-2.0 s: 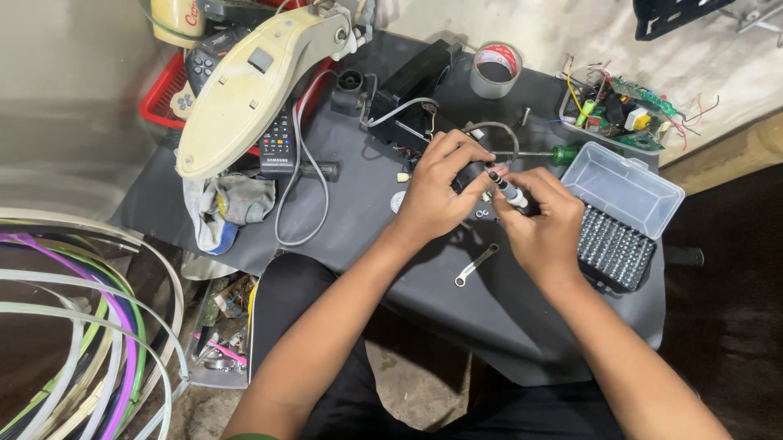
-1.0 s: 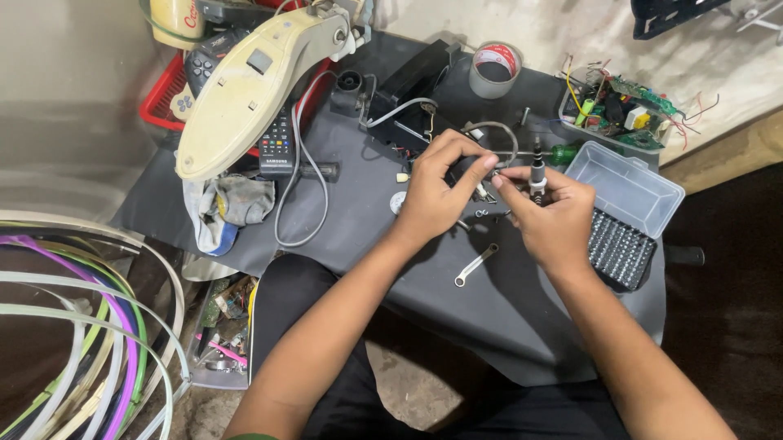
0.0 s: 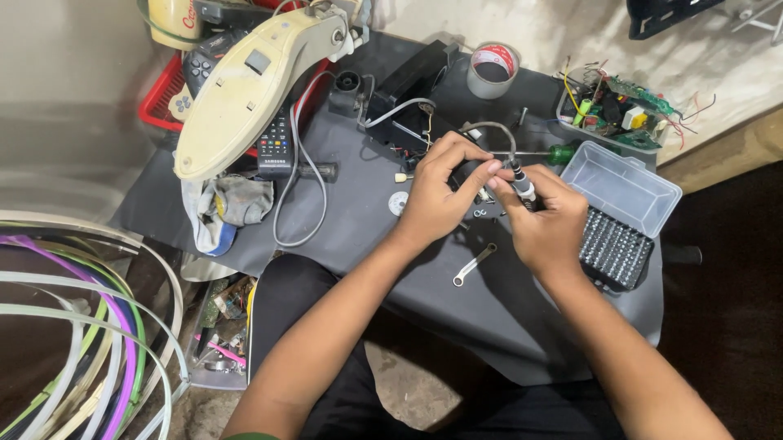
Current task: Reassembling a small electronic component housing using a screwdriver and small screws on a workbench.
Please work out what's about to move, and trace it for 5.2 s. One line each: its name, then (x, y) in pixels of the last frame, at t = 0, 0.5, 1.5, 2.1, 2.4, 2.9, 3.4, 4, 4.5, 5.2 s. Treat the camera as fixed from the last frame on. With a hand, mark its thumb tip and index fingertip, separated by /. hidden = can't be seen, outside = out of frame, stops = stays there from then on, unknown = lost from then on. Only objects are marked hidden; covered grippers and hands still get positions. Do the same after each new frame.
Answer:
black and silver precision screwdriver: (526, 193) (529, 193) (523, 196) (520, 197) (523, 193) (511, 200) (517, 196) (510, 180) (504, 184) (499, 184)
small black component housing: (466, 175) (467, 176) (467, 174) (468, 176) (467, 176) (467, 178) (466, 176) (447, 152) stops
left hand: (496, 164)/(491, 163) (497, 165)/(494, 163) (495, 163)/(491, 157) (497, 167)/(492, 159) (497, 166)/(490, 158) (498, 170)/(491, 161) (495, 165)/(490, 158) (448, 124)/(447, 133) (452, 126)/(450, 135) (454, 129)/(446, 137)
right hand: (493, 175)/(498, 173) (493, 177)/(496, 176) (502, 172)/(499, 184) (498, 174)/(495, 189) (502, 174)/(494, 191) (496, 184)/(494, 191) (492, 181)/(490, 178) (505, 182)/(499, 178) (498, 187)/(493, 181) (498, 188)/(501, 173)

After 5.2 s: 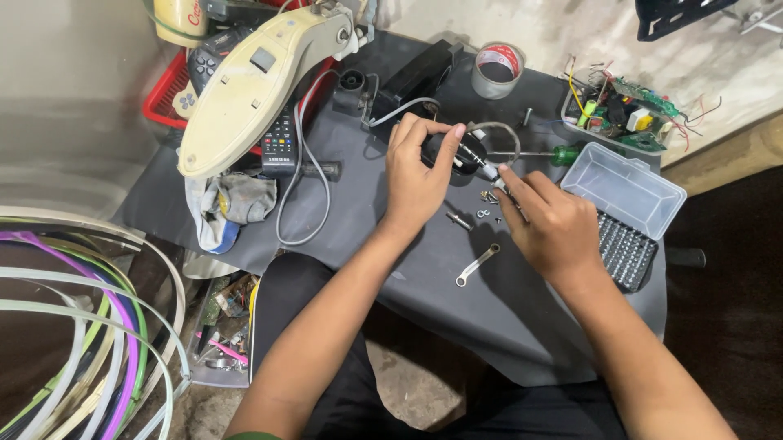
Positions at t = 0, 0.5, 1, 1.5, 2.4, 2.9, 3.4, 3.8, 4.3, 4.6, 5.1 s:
black and silver precision screwdriver: (504, 185) (503, 185) (503, 188) (506, 191) (495, 197) (493, 194) (493, 197) (494, 196) (493, 198) (496, 195) (487, 202)
left hand: (461, 129)/(452, 137) (458, 126)/(451, 137) (460, 128)/(452, 138) (463, 130)/(456, 138) (447, 133)/(449, 146) (443, 132)/(447, 142) (444, 133)/(446, 142) (446, 136)/(450, 147) (444, 136)/(450, 149) (444, 132)/(451, 145) (441, 140)/(446, 151)
right hand: (503, 189)/(506, 173) (501, 188)/(495, 177) (502, 193)/(502, 180) (502, 202)/(510, 178) (490, 206)/(498, 201) (493, 201)/(496, 189) (486, 207)/(500, 185) (496, 193)/(499, 204) (487, 206)/(498, 200) (492, 210)/(508, 184) (478, 212)/(481, 210)

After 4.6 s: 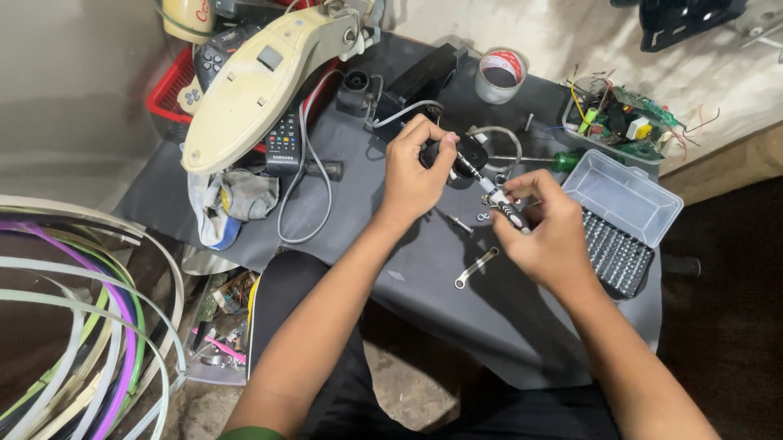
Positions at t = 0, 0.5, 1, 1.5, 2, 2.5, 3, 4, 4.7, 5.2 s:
right hand: (493, 213)/(509, 187) (479, 214)/(482, 212) (479, 206)/(485, 202) (490, 207)/(498, 203) (485, 203)/(488, 214) (480, 211)/(492, 197) (490, 206)/(496, 199) (480, 210)/(489, 210) (484, 205)/(495, 189) (487, 213)/(501, 192)

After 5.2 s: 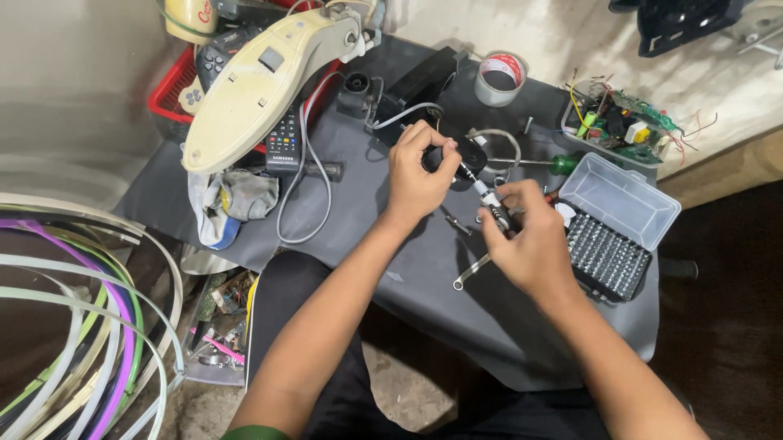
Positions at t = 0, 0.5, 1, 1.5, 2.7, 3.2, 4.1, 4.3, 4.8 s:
right hand: (487, 214)/(501, 194) (486, 207)/(490, 206) (483, 211)/(491, 207) (496, 207)/(494, 197) (483, 206)/(489, 206) (482, 210)/(490, 205) (481, 212)/(485, 208) (480, 210)/(490, 196) (481, 210)/(486, 206)

